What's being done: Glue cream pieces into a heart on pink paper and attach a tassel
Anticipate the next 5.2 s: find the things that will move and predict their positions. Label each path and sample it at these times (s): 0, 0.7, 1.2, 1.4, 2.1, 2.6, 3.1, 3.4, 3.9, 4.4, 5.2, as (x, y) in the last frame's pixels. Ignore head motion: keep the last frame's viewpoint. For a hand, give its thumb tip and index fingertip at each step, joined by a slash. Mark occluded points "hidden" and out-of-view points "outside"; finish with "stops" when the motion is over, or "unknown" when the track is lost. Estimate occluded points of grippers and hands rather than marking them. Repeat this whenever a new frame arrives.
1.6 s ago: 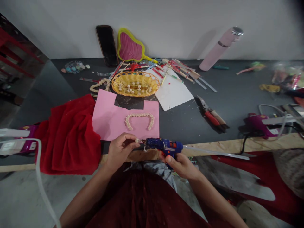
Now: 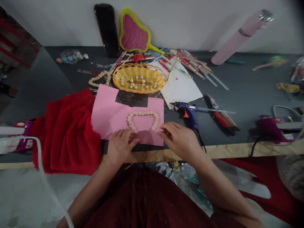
left hand: (139, 138)/(135, 135) (129, 145)/(132, 142) (128, 145)/(132, 142) (128, 145)/(132, 142) (127, 142)/(132, 139) (126, 137)/(133, 128) (127, 137)/(133, 127) (126, 137)/(133, 128) (126, 137)/(134, 127) (127, 137)/(137, 130) (127, 137)/(134, 129)
right hand: (158, 132)/(159, 133) (135, 134)/(140, 135) (135, 132)/(139, 133) (136, 133)/(139, 133) (136, 132)/(139, 133) (137, 131)/(139, 132) (138, 131)/(139, 131) (137, 130)/(138, 131) (153, 134)/(151, 131) (157, 133)/(154, 131) (139, 131)/(139, 130)

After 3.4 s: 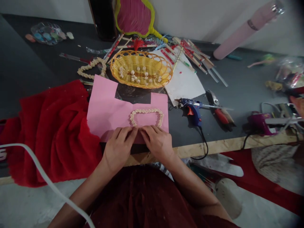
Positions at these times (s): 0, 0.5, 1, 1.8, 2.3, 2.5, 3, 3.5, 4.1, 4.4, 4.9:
left hand: (130, 138)/(137, 128) (130, 138)/(138, 127) (130, 138)/(141, 130) (131, 139)/(138, 129) (130, 139)/(138, 129) (130, 139)/(138, 129) (129, 139)/(138, 129) (130, 139)/(138, 129) (131, 139)/(140, 128) (134, 140)/(140, 131) (137, 150)/(138, 140)
right hand: (142, 131)/(142, 131) (159, 134)/(156, 130) (164, 133)/(160, 130) (144, 132)/(143, 130) (143, 132)/(141, 130) (143, 131)/(140, 130) (143, 131)/(141, 130) (143, 132)/(141, 130) (173, 126)/(166, 117) (170, 138)/(161, 131) (162, 143)/(157, 136)

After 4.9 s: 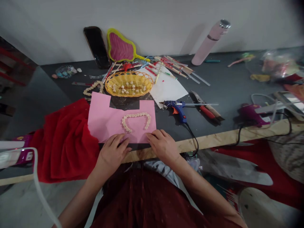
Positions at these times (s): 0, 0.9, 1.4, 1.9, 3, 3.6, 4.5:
blue hot glue gun: (177, 108) (177, 108) (177, 108) (177, 107) (185, 108) (178, 128) (173, 128)
pink paper with cream heart outline: (122, 121) (115, 121) stops
small cream piece: hidden hidden hidden hidden (129, 123) (142, 124) (132, 133)
left hand: (129, 148)/(130, 140) (119, 139)/(123, 131) (115, 86)/(119, 82) (124, 83)/(125, 84) (129, 123)/(128, 119) (144, 125)/(143, 122) (131, 135)/(132, 134)
right hand: (150, 140)/(147, 135) (148, 135)/(145, 131) (184, 114)/(183, 109) (179, 112)/(182, 111) (179, 115)/(177, 113) (179, 132)/(170, 134) (173, 133)/(167, 135)

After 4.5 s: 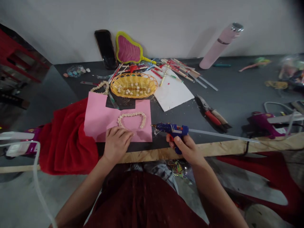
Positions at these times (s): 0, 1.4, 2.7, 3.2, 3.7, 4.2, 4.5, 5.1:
blue hot glue gun: (175, 132) (184, 120) (183, 115) stops
left hand: (132, 136)/(133, 134) (127, 148)/(130, 143) (129, 151)/(132, 142) stops
right hand: (175, 137)/(169, 138) (188, 119)/(177, 125) (132, 134)/(135, 134) (133, 134)/(135, 134) (133, 135)/(135, 133) (146, 130)/(144, 126) (143, 128)/(142, 128) (142, 127)/(143, 128)

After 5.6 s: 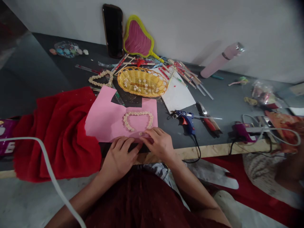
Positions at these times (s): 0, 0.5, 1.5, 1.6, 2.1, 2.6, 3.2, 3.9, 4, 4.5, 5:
right hand: (142, 136)/(144, 134) (145, 135)/(144, 135) (142, 136)/(141, 136) (142, 136)/(141, 136) (142, 137)/(142, 136) (142, 136)/(141, 135) (142, 137)/(141, 136) (142, 137)/(141, 136) (142, 137)/(141, 136) (156, 122)/(153, 119) (157, 86)/(160, 85)

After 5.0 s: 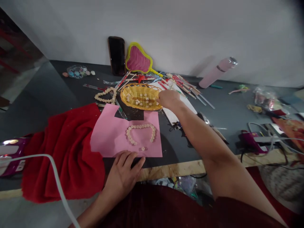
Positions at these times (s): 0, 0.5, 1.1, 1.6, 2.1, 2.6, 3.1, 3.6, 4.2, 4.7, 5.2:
small cream piece: (143, 149) (143, 149) (143, 149) (136, 151) (129, 154) (126, 158) (125, 155) (141, 109) hidden hidden hidden
small cream piece: hidden hidden (163, 117) (156, 153) (144, 149) stops
left hand: (138, 168)/(144, 158) (139, 166)/(143, 158) (134, 156)/(139, 149) (144, 151)/(145, 148) (128, 158)/(129, 154) (123, 163)/(125, 159) (122, 160)/(124, 156) (140, 114)/(140, 112) (138, 132)/(140, 126) (136, 167)/(140, 163) (133, 169)/(139, 164)
right hand: (158, 100)/(160, 98) (157, 98)/(158, 99) (164, 120)/(160, 119) (160, 154)/(154, 152) (147, 151)/(145, 149) (144, 151)/(143, 150) (147, 154)/(145, 149) (161, 153)/(158, 152) (153, 151)/(150, 149) (146, 151)/(146, 149) (145, 149)/(145, 149)

